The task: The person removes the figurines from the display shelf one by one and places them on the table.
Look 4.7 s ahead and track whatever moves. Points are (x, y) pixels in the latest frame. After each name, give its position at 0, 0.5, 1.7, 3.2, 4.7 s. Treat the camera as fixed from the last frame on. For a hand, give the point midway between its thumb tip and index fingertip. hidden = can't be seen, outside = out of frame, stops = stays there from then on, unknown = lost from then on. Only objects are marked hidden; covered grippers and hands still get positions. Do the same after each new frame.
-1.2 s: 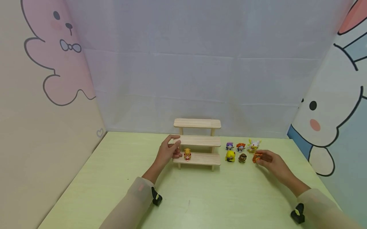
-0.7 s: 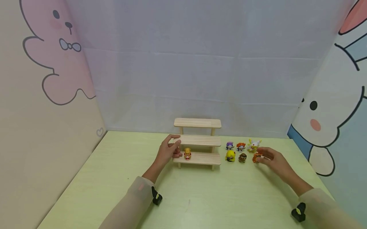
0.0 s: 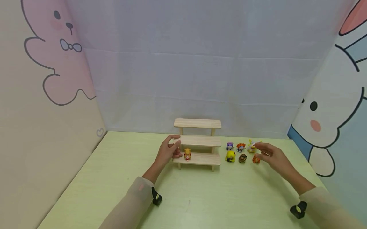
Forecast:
small yellow and orange figurine: (188, 154) (188, 154) (188, 154) (187, 153) (200, 156)
right hand: (253, 149) (244, 148) (217, 156) (186, 152) (197, 154)

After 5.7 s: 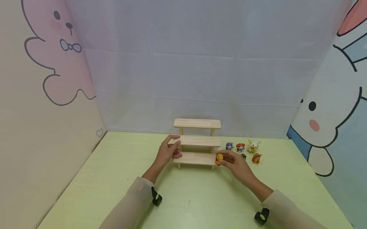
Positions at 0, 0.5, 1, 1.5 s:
small yellow and orange figurine: (219, 160) (228, 162) (231, 166) (231, 170)
right hand: (216, 157) (225, 159) (228, 164) (228, 167)

